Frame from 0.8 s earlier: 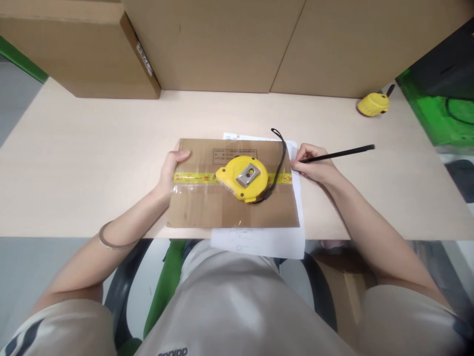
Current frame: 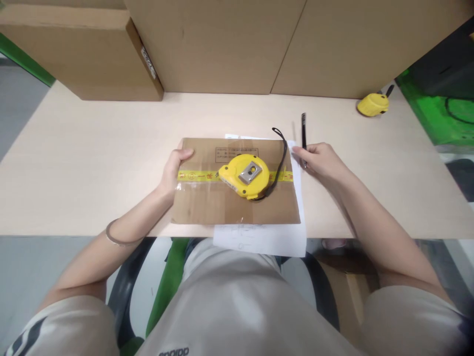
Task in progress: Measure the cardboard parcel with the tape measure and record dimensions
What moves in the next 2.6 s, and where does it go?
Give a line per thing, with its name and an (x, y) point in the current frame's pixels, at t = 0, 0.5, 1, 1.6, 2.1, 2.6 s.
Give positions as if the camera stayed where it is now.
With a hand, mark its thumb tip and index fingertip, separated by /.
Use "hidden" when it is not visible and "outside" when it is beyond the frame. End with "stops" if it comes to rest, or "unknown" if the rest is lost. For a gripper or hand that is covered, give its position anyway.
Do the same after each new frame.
black pen: (304, 139) (287, 135) (287, 135) (287, 135) (287, 135) hidden
yellow tape measure with black strap: (246, 176) (246, 176) (206, 138) (301, 156) (307, 151) (233, 156)
left hand: (194, 149)/(198, 147) (190, 144)/(191, 129) (154, 136)/(186, 138) (192, 159)/(200, 153) (192, 158)/(199, 152) (153, 158)/(187, 143)
right hand: (289, 150)/(307, 162) (277, 153)/(271, 138) (201, 158)/(184, 121) (282, 177)/(281, 142) (286, 173)/(284, 140) (238, 181)/(212, 155)

